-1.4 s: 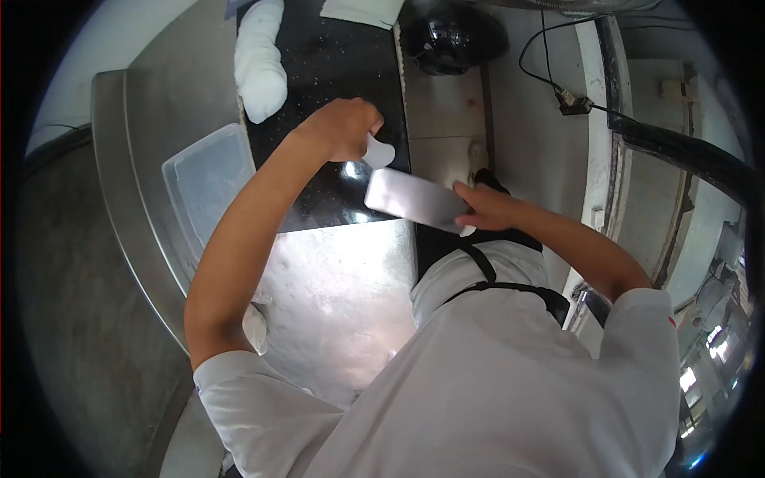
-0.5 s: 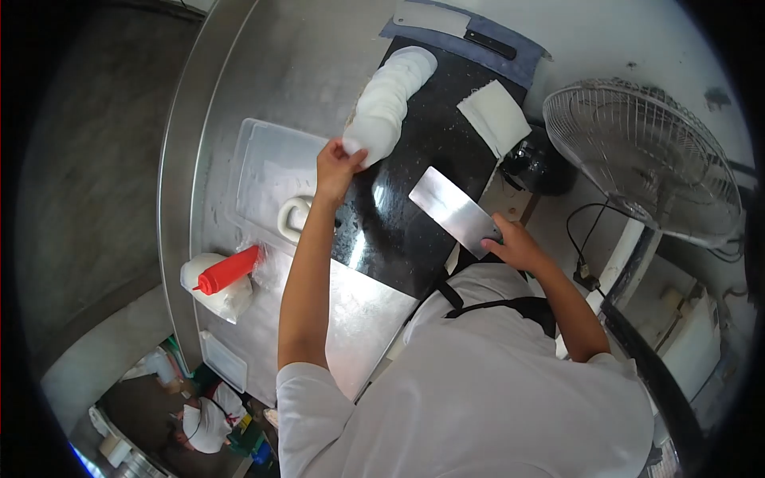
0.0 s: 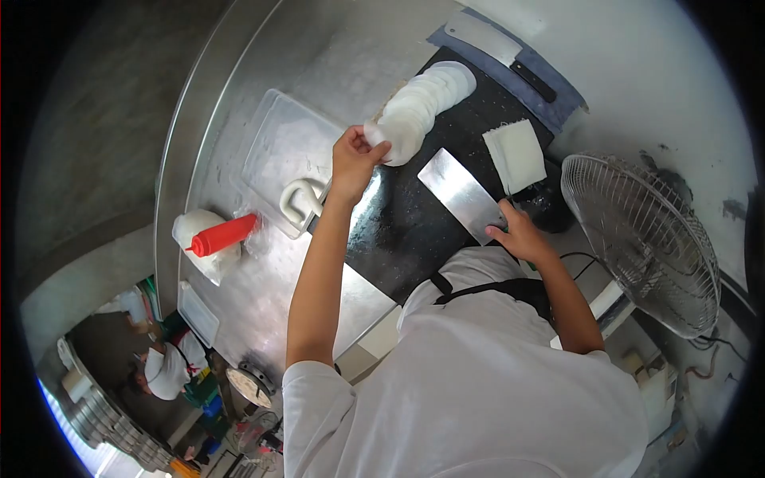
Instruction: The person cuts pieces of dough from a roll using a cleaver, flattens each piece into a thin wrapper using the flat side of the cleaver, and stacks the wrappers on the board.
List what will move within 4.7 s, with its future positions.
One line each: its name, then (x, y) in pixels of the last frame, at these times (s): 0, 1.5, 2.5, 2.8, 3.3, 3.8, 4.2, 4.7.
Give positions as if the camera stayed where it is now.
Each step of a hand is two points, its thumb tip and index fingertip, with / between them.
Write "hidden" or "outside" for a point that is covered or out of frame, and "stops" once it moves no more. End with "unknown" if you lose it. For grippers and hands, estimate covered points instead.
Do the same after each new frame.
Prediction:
green-handled cleaver: (465, 201) (355, 241) (504, 259) (491, 293) (526, 263) (523, 176) (518, 172) (493, 301)
white dough piece / round wrapper: hidden (343, 251) (423, 250) (421, 249) (418, 249) hidden hidden hidden
curved dough roll: (295, 188) (299, 206) (305, 208) stops
left hand: (388, 142)/(377, 131) (346, 256)/(334, 255) (412, 257)/(420, 251) (413, 254)/(418, 251) (430, 251)/(429, 226) (466, 258)/(458, 207) (470, 269)/(459, 225) (474, 226)/(457, 190)
right hand: (490, 231)/(498, 212) (389, 241)/(386, 230) (495, 288)/(504, 285) (480, 318)/(488, 314) (519, 295)/(529, 286) (521, 195)/(529, 202) (517, 188)/(525, 197) (483, 314)/(484, 323)

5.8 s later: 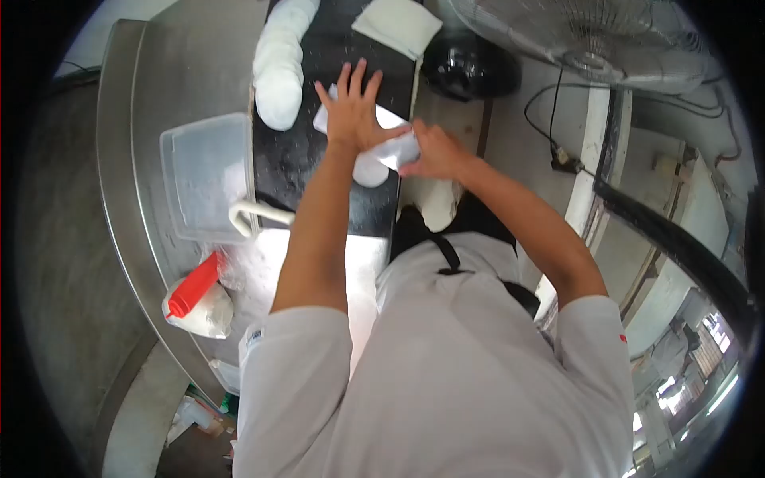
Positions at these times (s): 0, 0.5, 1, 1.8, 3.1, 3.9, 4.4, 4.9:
green-handled cleaver: (380, 134) (388, 134) (393, 133) (395, 169) (394, 114) (384, 108) (391, 93) (400, 173)
left hand: (404, 128)/(378, 72) (411, 136)/(406, 73) (406, 145)/(424, 85) (417, 178)/(420, 115) (412, 111)/(379, 54) (403, 104)/(401, 49) (401, 76)/(394, 21) (367, 156)/(383, 152)
right hand: (403, 172)/(417, 135) (405, 178)/(422, 142) (400, 176)/(423, 144) (413, 205)/(429, 168) (425, 144)/(421, 103) (403, 144)/(412, 104) (411, 103)/(417, 77) (408, 202)/(419, 177)

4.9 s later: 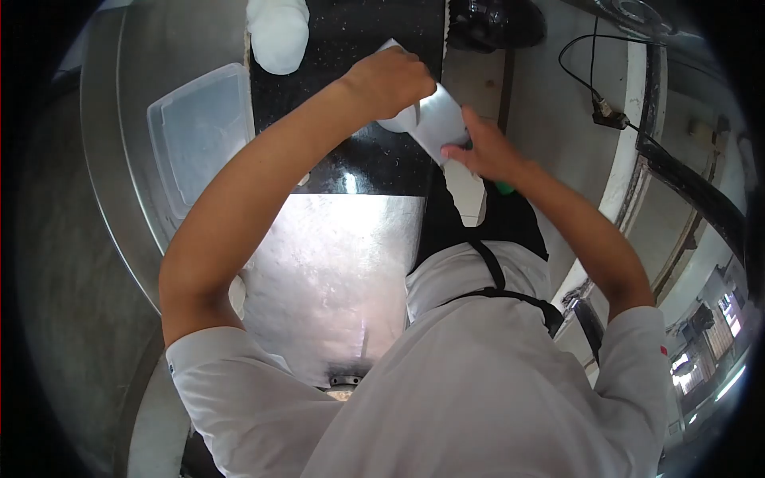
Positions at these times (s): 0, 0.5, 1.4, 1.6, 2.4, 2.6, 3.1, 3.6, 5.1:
green-handled cleaver: (434, 117) (465, 186) (427, 88) (427, 65) (387, 106) (411, 37) (383, 48) (363, 105) (347, 183)
white dough piece / round wrapper: (399, 116) (334, 90) (278, 46) stops
left hand: (395, 95)/(414, 91) (332, 94)/(324, 85) (278, 58)/(264, 55) (275, 66)/(253, 63) (445, 90)/(429, 91) (471, 39)/(456, 32) (451, 42)/(438, 37) (424, 78)/(414, 79) (363, 147)/(354, 155)
right hand: (446, 150)/(458, 121) (489, 226)/(503, 200) (475, 107)/(479, 85) (483, 83)/(484, 60) (468, 110)/(458, 93) (488, 66)/(480, 51) (463, 69)/(453, 49) (453, 111)/(436, 85) (408, 163)/(394, 151)

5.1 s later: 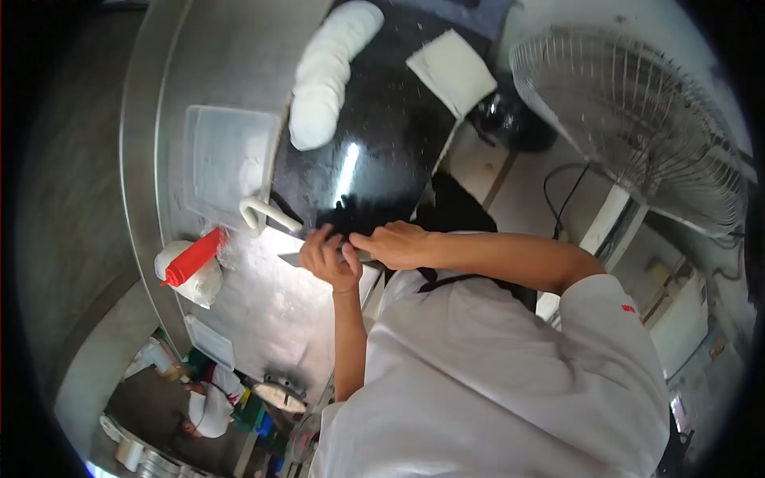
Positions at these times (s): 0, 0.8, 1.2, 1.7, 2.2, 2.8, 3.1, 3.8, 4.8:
green-handled cleaver: (327, 258) (274, 39) (243, 46) (235, 56) (202, 80) (207, 83) (209, 81) (203, 79) (181, 94)
black-handled knife: hidden outside outside (298, 11) (215, 78) (192, 47) (198, 59) (179, 39) (192, 123)
left hand: (344, 242)/(338, 240) (309, 103)/(325, 135) (283, 93)/(293, 119) (274, 96)/(281, 121) (244, 115)/(252, 136) (246, 122)/(253, 142) (248, 123)/(257, 143) (247, 122)/(257, 140) (227, 120)/(241, 134)
right hand: (373, 255)/(367, 244) outside (423, 6)/outside outside/(340, 3) (227, 58)/(264, 39) (218, 45)/(262, 22) (224, 48)/(266, 26) (208, 32)/(252, 10) (217, 98)/(253, 65)

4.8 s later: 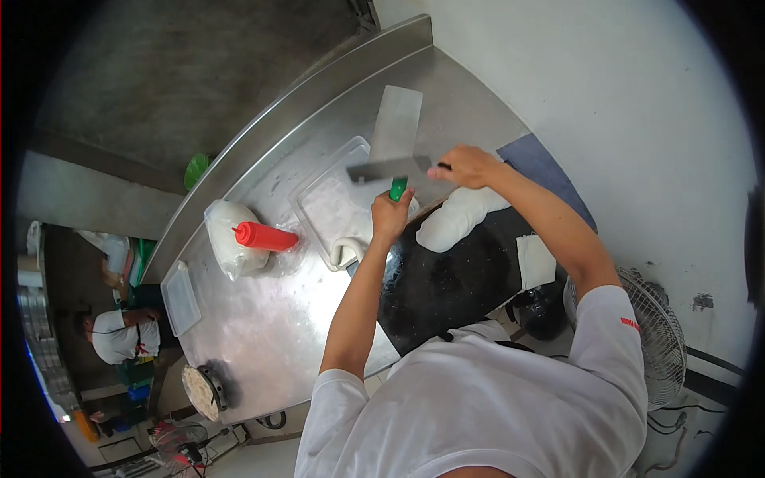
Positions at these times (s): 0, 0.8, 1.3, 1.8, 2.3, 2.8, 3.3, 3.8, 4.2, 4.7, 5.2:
green-handled cleaver: (396, 137) (394, 124) (387, 137) (392, 139) (402, 147) (397, 144) (389, 127) (384, 127) (374, 128) (377, 137) (387, 147)
black-handled knife: (398, 168) (471, 104) (424, 151) (422, 142) (405, 157) (454, 79) (441, 147) (434, 81) (404, 134) (401, 131) (427, 104)
left hand: (411, 188)/(403, 203) (418, 186)/(422, 193) (391, 192)/(387, 203) (391, 196)/(386, 204) (397, 206)/(392, 213) (388, 216)/(388, 223) (378, 178)/(390, 192) (371, 180)/(376, 197) (374, 184)/(372, 194) (379, 194)/(375, 201) (384, 205)/(379, 212)
right hand: (429, 174)/(453, 173) (486, 131)/(489, 153) (453, 183)/(467, 190) (450, 154)/(473, 161) (443, 152)/(469, 152) (474, 103)/(491, 129) (474, 179)/(475, 191) (457, 107)/(477, 127) (434, 154)/(465, 158) (426, 146)/(455, 156) (443, 113)/(468, 132)

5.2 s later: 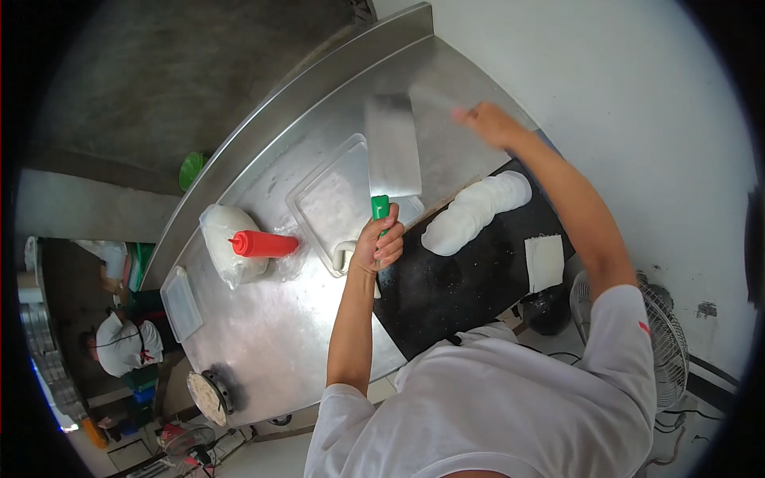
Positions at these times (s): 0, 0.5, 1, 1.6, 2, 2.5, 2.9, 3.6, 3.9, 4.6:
green-handled cleaver: (392, 151) (387, 143) (401, 144) (405, 150) (403, 167) (431, 192) (461, 224) (413, 312) (402, 310) (452, 315)
black-handled knife: (433, 100) (493, 113) (423, 147) (438, 119) (522, 157) (545, 175) stops
curved dough roll: (344, 247) (344, 247) (344, 247) (344, 247) (344, 247) (344, 247) (344, 247) (358, 259) (358, 257) (362, 267)
small white dough piece: hidden hidden hidden hidden hidden hidden hidden (373, 317) (374, 308) (390, 314)
left hand: (389, 215)/(385, 222) (395, 199)/(382, 208) (403, 200)/(385, 205) (407, 204)/(388, 209) (403, 225)/(385, 228) (442, 257)/(426, 258) (415, 303)/(400, 294) (380, 317)/(372, 312) (376, 316)/(370, 309) (386, 313)/(382, 307)
right hand: (452, 112)/(477, 131) (506, 143)/(514, 158) (451, 166)/(476, 172) (454, 151)/(479, 160) (533, 164)/(544, 176) (511, 200)/(520, 189) (458, 269)/(455, 263) (447, 327)/(453, 319) (435, 324)/(441, 316) (468, 345)/(474, 342)

